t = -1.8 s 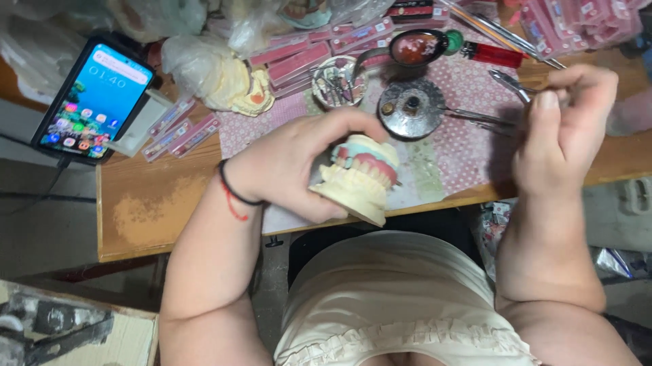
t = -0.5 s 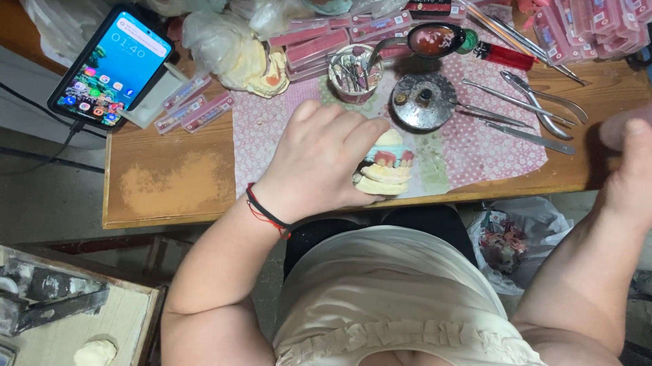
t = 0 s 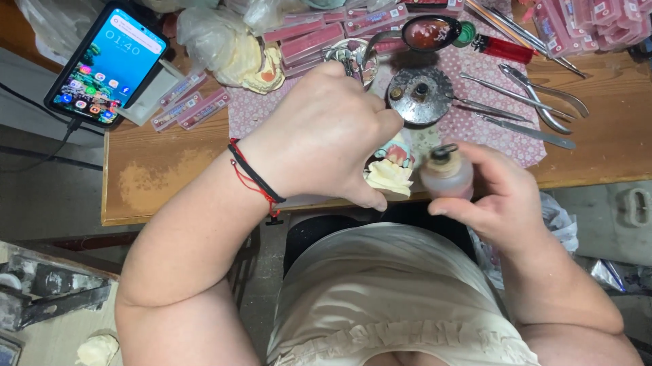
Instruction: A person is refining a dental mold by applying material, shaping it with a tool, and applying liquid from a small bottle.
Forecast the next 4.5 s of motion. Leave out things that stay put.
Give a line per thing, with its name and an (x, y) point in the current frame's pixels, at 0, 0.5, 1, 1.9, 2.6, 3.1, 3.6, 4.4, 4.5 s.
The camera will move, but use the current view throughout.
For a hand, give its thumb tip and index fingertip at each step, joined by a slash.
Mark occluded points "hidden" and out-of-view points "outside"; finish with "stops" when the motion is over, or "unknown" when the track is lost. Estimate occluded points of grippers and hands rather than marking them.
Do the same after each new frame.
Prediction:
plaster dental model with pink and blue wax on a hinge: (390, 168) (391, 176) (386, 173) (379, 171) (379, 167) (376, 165) (373, 161) (360, 150) (357, 147)
small translucent plastic bottle with nozzle: (446, 175) (450, 178) (456, 183) (457, 173) (449, 178) (450, 170) (453, 164) (448, 155) (442, 159)
left hand: (381, 205)/(366, 140) (380, 215)/(368, 151) (369, 217)/(399, 138) (357, 210)/(400, 135) (351, 203)/(398, 127) (346, 197)/(395, 125) (344, 190)/(394, 119) (334, 165)/(389, 111) (332, 161)/(389, 109)
right hand: (435, 210)/(452, 148) (433, 212)/(454, 150) (439, 215)/(462, 155) (439, 209)/(458, 149) (429, 215)/(452, 152) (431, 205)/(457, 142) (430, 197)/(459, 135) (427, 192)/(456, 123) (421, 199)/(449, 128)

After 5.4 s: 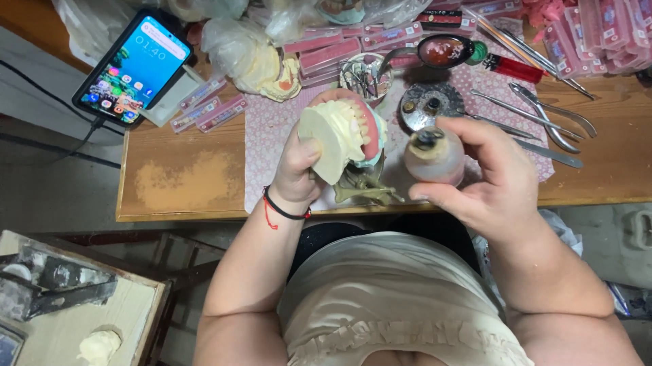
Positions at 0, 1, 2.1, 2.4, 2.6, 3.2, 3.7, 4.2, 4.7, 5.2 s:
plaster dental model with pink and blue wax on a hinge: (343, 134) (336, 137) (338, 141) (339, 156) (340, 161) (344, 169) (344, 181) (348, 186) (355, 164) (369, 167)
small translucent plastic bottle with nozzle: (434, 158) (375, 160) (374, 173) (383, 168) (375, 182) (384, 182) (413, 165) (429, 176) (476, 151) (455, 175)
left hand: (324, 148)/(358, 103) (317, 147)/(343, 98) (318, 149)/(346, 101) (315, 165)/(354, 109) (318, 169)/(356, 113) (321, 177)/(361, 117) (317, 190)/(360, 121) (320, 196)/(361, 121) (365, 197)/(326, 141) (379, 199)/(344, 145)
right hand: (415, 195)/(446, 124) (404, 191)/(429, 129) (406, 198)/(431, 136) (415, 192)/(439, 128) (410, 211)/(431, 141) (413, 215)/(432, 146) (432, 202)/(447, 133) (438, 220)/(444, 152) (472, 185)/(499, 132) (444, 215)/(466, 147)

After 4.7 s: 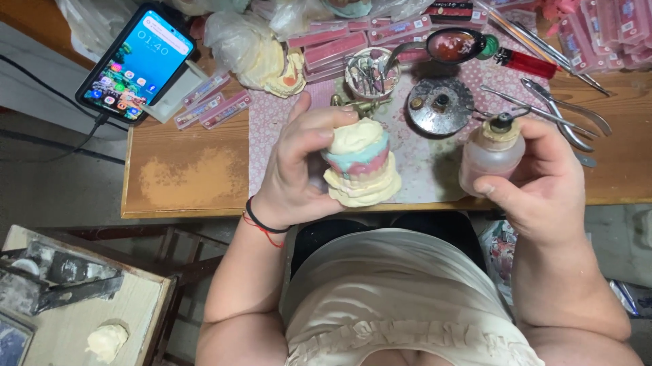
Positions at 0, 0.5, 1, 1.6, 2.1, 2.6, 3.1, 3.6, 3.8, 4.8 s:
plaster dental model with pink and blue wax on a hinge: (361, 163) (375, 166) (382, 168) (396, 162) (389, 165) (386, 166) (387, 161) stops
small translucent plastic bottle with nozzle: (492, 155) (469, 180) (484, 188) outside (610, 125) stops
long double-ended metal wax spatula: (538, 111) (538, 111) (538, 111) (538, 111) (539, 106) (599, 106) (524, 147) (517, 135) (514, 134) (508, 135)
left hand: (370, 197)/(331, 139) (385, 198)/(350, 143) (391, 198)/(360, 139) (404, 180)/(374, 141) (405, 181)/(374, 133) (394, 201)/(373, 131) (404, 205)/(373, 127) stops
right hand: (481, 184)/(510, 129) (452, 215)/(476, 145) (457, 218)/(481, 153) outside (556, 123)/(564, 114) (602, 111)/(600, 103) (447, 155)/(461, 148) (441, 143)/(463, 140) (440, 142)/(460, 140) (437, 146)/(456, 143)

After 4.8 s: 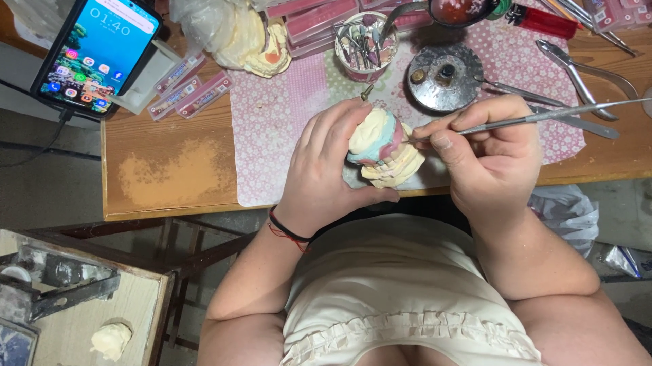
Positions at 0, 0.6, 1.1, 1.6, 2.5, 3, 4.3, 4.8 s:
long double-ended metal wax spatula: (530, 120) (522, 146) (519, 156) (519, 157) (520, 176) (521, 175) (519, 149) (519, 134)
right hand: (441, 130)/(463, 126) (436, 142)/(462, 140) (431, 149)/(456, 149) (431, 150)/(455, 150) (426, 155)/(447, 157) (431, 156)/(453, 157) (439, 143)/(465, 141) (446, 135)/(476, 132)

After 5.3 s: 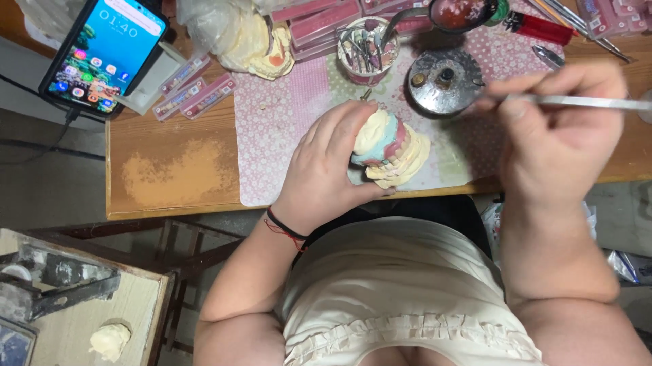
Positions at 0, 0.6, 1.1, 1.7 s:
plaster dental model with pink and blue wax on a hinge: (389, 148) (404, 124) (402, 127) (399, 129)
long double-ended metal wax spatula: (565, 101) outside outside (551, 124)
left hand: (385, 188)/(373, 108) (402, 175)/(389, 84) (398, 176)/(391, 83) (396, 177)/(388, 83)
right hand: (506, 92)/(550, 87) outside outside (462, 122)/(491, 118)

